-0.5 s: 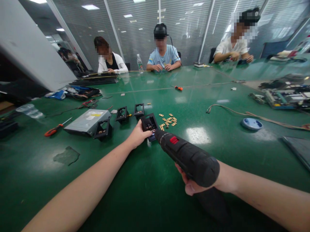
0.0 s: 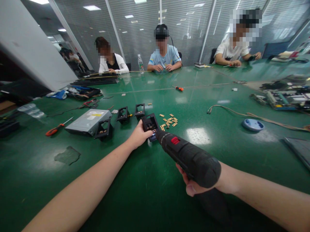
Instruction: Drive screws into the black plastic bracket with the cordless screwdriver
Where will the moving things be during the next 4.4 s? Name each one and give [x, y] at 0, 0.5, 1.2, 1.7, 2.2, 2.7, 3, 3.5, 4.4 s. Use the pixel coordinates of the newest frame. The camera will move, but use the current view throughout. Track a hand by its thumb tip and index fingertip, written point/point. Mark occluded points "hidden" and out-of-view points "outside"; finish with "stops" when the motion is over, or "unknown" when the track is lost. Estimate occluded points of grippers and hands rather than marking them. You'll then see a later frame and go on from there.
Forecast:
right hand: [192, 206]/[181, 184] [190, 204]/[182, 184] [187, 202]/[183, 188] [187, 202]/[189, 192] [188, 204]/[184, 188] [187, 202]/[183, 188] [188, 202]/[183, 189] [187, 201]/[184, 194] [188, 202]/[187, 194]

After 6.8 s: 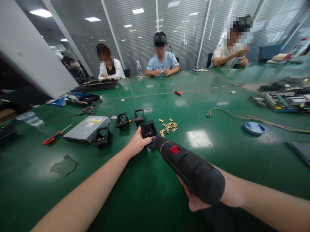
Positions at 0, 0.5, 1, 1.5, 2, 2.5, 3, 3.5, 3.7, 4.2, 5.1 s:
right hand: [195, 224]/[195, 200] [195, 227]/[196, 200] [195, 229]/[195, 197] [194, 222]/[173, 183] [198, 223]/[174, 184] [196, 221]/[180, 192] [196, 222]/[181, 192] [196, 220]/[180, 192] [196, 219]/[180, 192] [195, 217]/[180, 193] [195, 215]/[181, 193]

